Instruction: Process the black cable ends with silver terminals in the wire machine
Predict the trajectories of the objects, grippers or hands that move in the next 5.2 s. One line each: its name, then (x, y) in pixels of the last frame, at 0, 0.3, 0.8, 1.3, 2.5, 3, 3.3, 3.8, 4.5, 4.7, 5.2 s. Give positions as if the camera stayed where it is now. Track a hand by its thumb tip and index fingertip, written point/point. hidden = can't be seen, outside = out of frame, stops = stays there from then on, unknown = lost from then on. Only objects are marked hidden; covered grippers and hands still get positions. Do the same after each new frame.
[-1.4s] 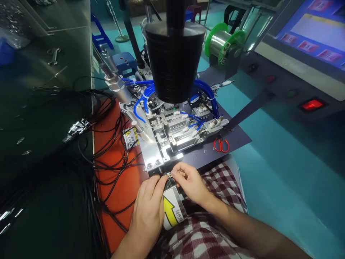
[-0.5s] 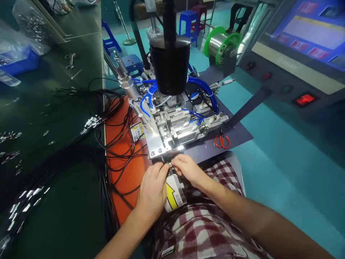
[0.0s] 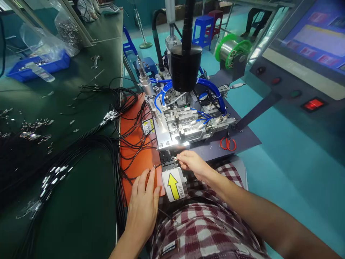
small silver terminal: (176, 158) (176, 159) hidden hidden (173, 170) (171, 170) (172, 171) (173, 170) (174, 171) (174, 171) (176, 176)
left hand: (156, 187)/(154, 168) (149, 183)/(153, 167) (149, 180)/(151, 164) (148, 210)/(157, 208) (173, 172)/(176, 171) (172, 173)/(174, 170) (172, 169)/(172, 173) (172, 168)/(173, 174) (173, 170)/(174, 175) (173, 171)/(174, 175) (178, 178)/(177, 182)
right hand: (174, 156)/(181, 161) (173, 155)/(181, 161) (203, 158)/(202, 166) (204, 174)/(206, 182) (175, 166)/(177, 170) (172, 171)/(175, 177) (172, 174)/(174, 181) (174, 170)/(175, 172) (177, 169)/(177, 172) (176, 168)/(178, 173) (179, 173)/(180, 179)

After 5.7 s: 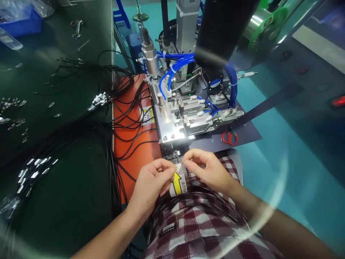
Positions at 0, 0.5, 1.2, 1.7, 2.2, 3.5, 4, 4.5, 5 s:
right hand: (183, 162)/(183, 167) (177, 167)/(180, 170) (176, 168)/(178, 170) (177, 170)/(179, 170) (180, 171)/(180, 171) (177, 168)/(182, 170) (180, 168)/(182, 171) (178, 168)/(178, 167) (177, 169)/(178, 171)

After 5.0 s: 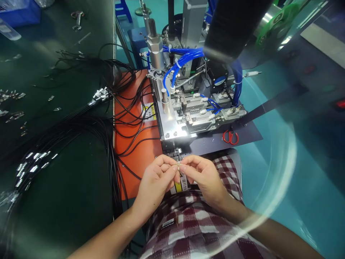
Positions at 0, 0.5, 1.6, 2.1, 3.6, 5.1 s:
small silver terminal: (178, 164) (181, 164) (177, 167) (182, 169) (180, 150) (181, 150)
left hand: (180, 164)/(177, 169) (182, 167)/(179, 170) (180, 164)/(177, 171) (179, 170)/(180, 173) (169, 158)/(177, 152) (170, 158)/(177, 151)
right hand: (178, 167)/(180, 168) (182, 166)/(183, 169) (181, 166)/(181, 170) (181, 166)/(185, 173) (182, 149)/(185, 153) (183, 148)/(185, 153)

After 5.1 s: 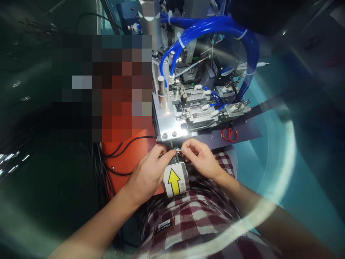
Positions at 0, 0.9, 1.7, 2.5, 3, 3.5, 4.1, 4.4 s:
black cable: (122, 174) (121, 174) (122, 174) (122, 173) (122, 173) (122, 174) (121, 177) (120, 182)
small silver terminal: (179, 151) (178, 150) (179, 151) (178, 151) (178, 151) (178, 151) (180, 156) (180, 161)
left hand: (167, 160)/(175, 152) (168, 160)/(176, 152) (168, 160)/(177, 153) (169, 159)/(177, 153) (169, 159)/(176, 152) (168, 160)/(176, 153) (172, 161)/(175, 147) (177, 165)/(179, 166)
right hand: (181, 149)/(184, 153) (182, 148)/(184, 154) (183, 149)/(184, 154) (181, 149)/(183, 154) (181, 148)/(184, 154) (182, 150)/(183, 154) (186, 156)/(185, 160) (181, 162)/(183, 169)

